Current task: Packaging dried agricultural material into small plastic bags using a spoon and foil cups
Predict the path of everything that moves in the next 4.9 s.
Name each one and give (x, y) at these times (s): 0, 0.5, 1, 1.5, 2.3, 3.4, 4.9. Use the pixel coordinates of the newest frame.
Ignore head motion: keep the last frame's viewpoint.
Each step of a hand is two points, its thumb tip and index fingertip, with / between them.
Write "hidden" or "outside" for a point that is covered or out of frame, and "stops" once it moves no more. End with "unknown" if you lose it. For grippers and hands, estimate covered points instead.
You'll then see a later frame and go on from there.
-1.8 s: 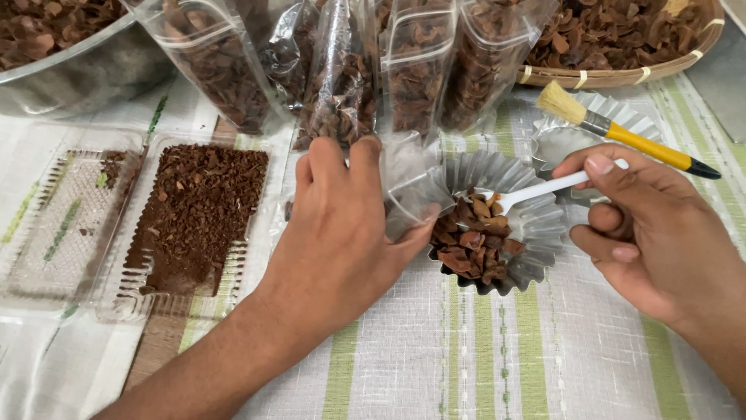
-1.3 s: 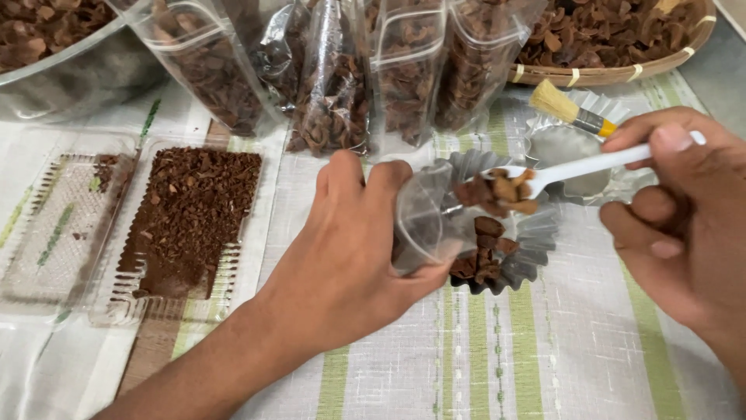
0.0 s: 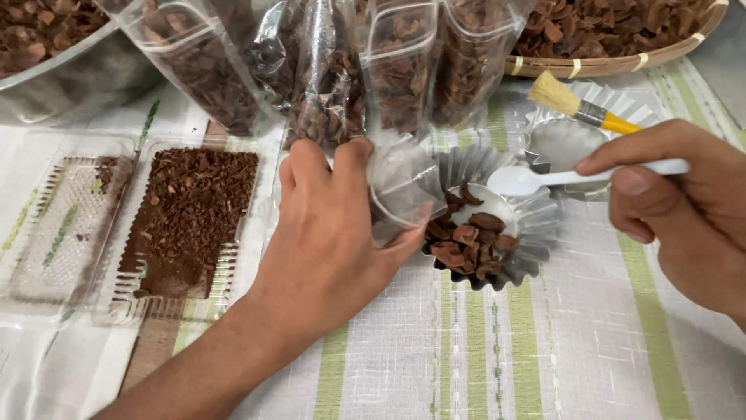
white plastic spoon: (583, 176) (565, 205) (555, 184) (539, 182) (541, 175) (531, 296) (524, 184)
small clear zip bag: (385, 192) (389, 193) (392, 194) (391, 193) (390, 193) (438, 271) (391, 191)
left hand: (426, 233)/(364, 150) (429, 234)/(370, 156) (432, 231)/(370, 157) (431, 227)/(369, 161) (426, 236)/(367, 156) (462, 343)/(445, 208) (428, 229)/(371, 169)
right hand: (634, 167)/(590, 160) (598, 174)/(567, 196) (583, 175)/(565, 173) (573, 167)/(542, 168) (595, 153)/(558, 157) (521, 326)/(480, 301) (558, 169)/(526, 168)

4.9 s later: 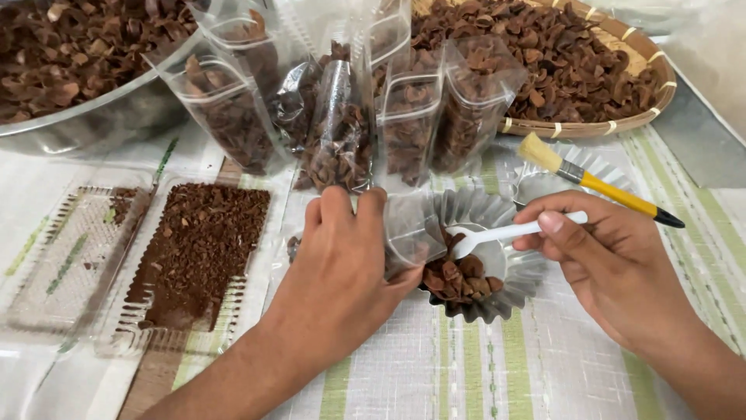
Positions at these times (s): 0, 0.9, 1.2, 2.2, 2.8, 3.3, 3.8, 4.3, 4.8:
white plastic spoon: (515, 231) (522, 226) (526, 225) (505, 304) (578, 240) (570, 244) (550, 246) (553, 238) (557, 239)
small clear zip bag: (394, 233) (396, 234) (386, 227) (428, 288) (429, 279) (423, 276) (424, 274) (417, 263) (414, 258)
left hand: (428, 270)/(376, 212) (429, 268)/(377, 205) (426, 265)/(372, 197) (451, 339)/(426, 239) (459, 335)/(417, 237) (451, 331)/(415, 250) (448, 334)/(415, 243) (451, 315)/(410, 227) (450, 304)/(410, 221)
right hand: (545, 220)/(516, 217) (566, 209)/(536, 213) (576, 207)/(545, 211) (604, 300)/(544, 286) (610, 233)/(579, 231) (592, 212)/(568, 233) (575, 217)/(553, 233) (583, 207)/(559, 226) (593, 202)/(567, 225)

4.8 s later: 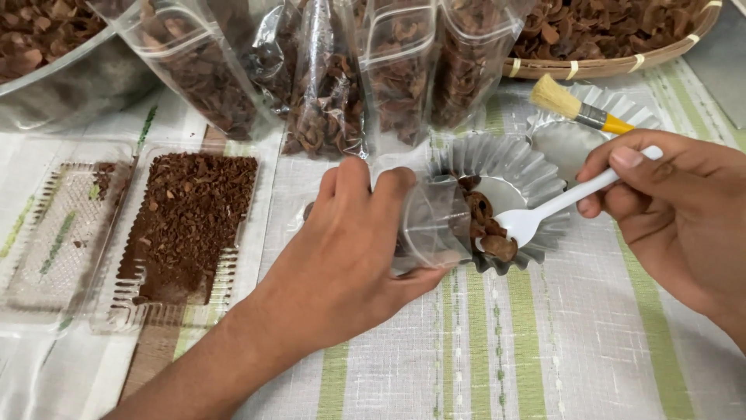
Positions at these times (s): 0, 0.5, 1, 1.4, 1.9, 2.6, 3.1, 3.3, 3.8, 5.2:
white plastic spoon: (575, 195) (585, 184) (593, 179) (610, 177) (511, 257) (594, 152) (540, 195) (570, 187) (583, 172) (542, 178)
small clear zip bag: (414, 224) (409, 212) (410, 215) (416, 216) (437, 244) (402, 208) stops
left hand: (455, 271)/(408, 183) (453, 261)/(400, 170) (456, 264)/(403, 175) (458, 268)/(409, 183) (467, 303)/(428, 197) (441, 261)/(391, 170) (438, 239)/(386, 179) (438, 239)/(386, 181) (439, 241)/(385, 177) (437, 243)/(382, 173)
right hand: (618, 151)/(587, 179) (643, 142)/(605, 164) (655, 136)/(618, 158) (683, 132)/(638, 153) (550, 274)/(506, 251) (692, 154)/(659, 149) (575, 205)/(541, 193) (610, 191)/(570, 187) (620, 172)/(585, 168) (592, 152)/(557, 164)

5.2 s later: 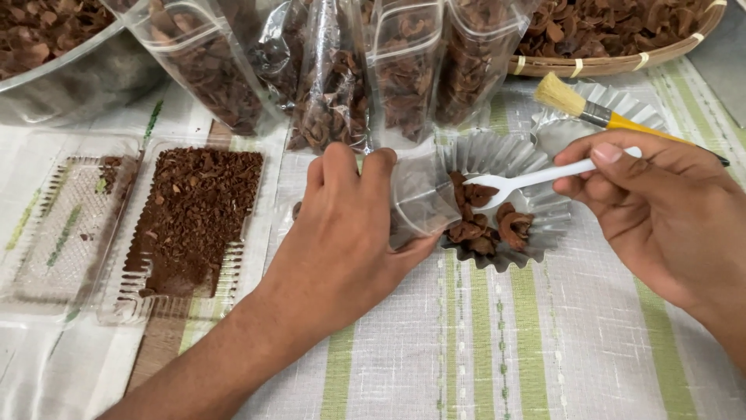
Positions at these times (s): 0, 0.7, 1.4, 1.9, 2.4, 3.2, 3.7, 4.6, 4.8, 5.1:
white plastic spoon: (548, 175) (578, 166) (573, 166) (561, 173) (540, 180) (601, 144) (601, 160) (574, 159) (552, 176) (556, 171)
small clear zip bag: (403, 202) (403, 202) (404, 201) (407, 201) (407, 200) (404, 202) (402, 231) (413, 215) (413, 212) (399, 196)
left hand: (443, 238)/(388, 168) (441, 239)/(388, 166) (442, 239)/(390, 166) (442, 240)/(388, 167) (440, 238)/(388, 171) (439, 239)/(394, 175) (445, 313)/(442, 205) (454, 263)/(402, 181) (448, 259)/(397, 170) (443, 233)/(387, 167)
right hand: (599, 149)/(563, 160) (626, 136)/(592, 151) (627, 135)/(593, 150) (600, 150)/(574, 159) (580, 156)/(550, 169) (672, 111)/(646, 130) (535, 147)/(456, 151) (604, 130)/(573, 150) (587, 154)/(565, 178) (588, 145)/(558, 155)

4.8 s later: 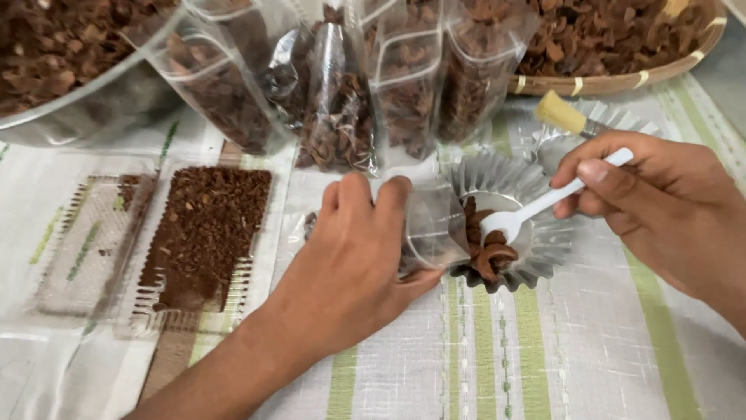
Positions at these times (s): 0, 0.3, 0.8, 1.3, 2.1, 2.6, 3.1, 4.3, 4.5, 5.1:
white plastic spoon: (554, 196) (556, 191) (558, 183) (544, 188) (521, 195) (536, 188) (466, 244) (542, 213) (546, 205) (538, 205)
small clear zip bag: (415, 231) (401, 216) (393, 207) (393, 203) (394, 203) (395, 205) (443, 257) (414, 224) (415, 219) (396, 209)
left hand: (450, 278)/(399, 191) (445, 252)/(389, 188) (438, 235)/(373, 178) (434, 235)/(375, 183) (436, 236)/(373, 189) (437, 239)/(383, 179) (474, 311)/(437, 223) (465, 269)/(396, 194) (461, 262)/(404, 189) (442, 240)/(378, 182)
right hand: (588, 174)/(566, 197) (588, 167)/(559, 175) (589, 169)/(561, 172) (570, 181)/(548, 176) (523, 208)/(507, 190) (547, 196)/(535, 177) (510, 276)/(472, 238) (580, 229)/(541, 200) (575, 221)/(543, 195) (555, 214)/(531, 191)

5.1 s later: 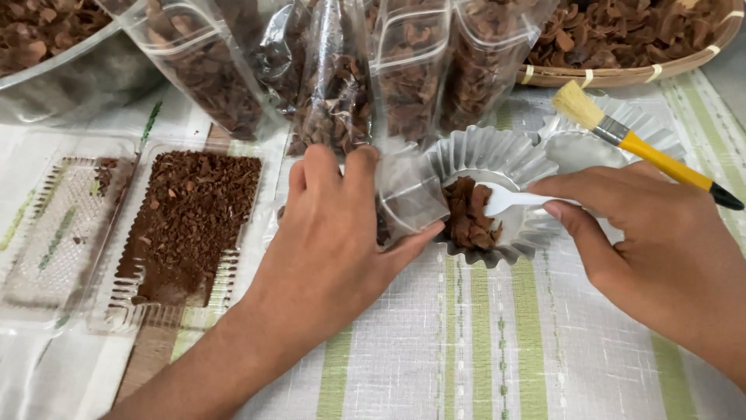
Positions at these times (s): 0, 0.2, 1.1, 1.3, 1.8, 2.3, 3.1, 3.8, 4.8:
white plastic spoon: (541, 201) (545, 191) (477, 246) (548, 185) (530, 222) (547, 200) (568, 192) (487, 156) (469, 205)
small clear zip bag: (393, 201) (394, 203) (428, 230) (417, 217) (404, 211) (403, 208) (406, 212) (404, 198) (411, 206)
left hand: (441, 235)/(375, 172) (444, 240)/(377, 166) (455, 276)/(422, 201) (450, 264)/(403, 171) (441, 248)/(389, 178) (446, 242)/(388, 177) (449, 257)/(398, 179) (452, 251)/(392, 167) (449, 245)/(392, 169)
right hand: (558, 211)/(535, 186) (563, 201)/(544, 179) (546, 261)/(491, 231) (618, 222)/(567, 188) (552, 234)/(528, 211) (561, 206)/(544, 191) (573, 190)/(553, 174) (584, 132)/(502, 151) (505, 190)/(478, 193)

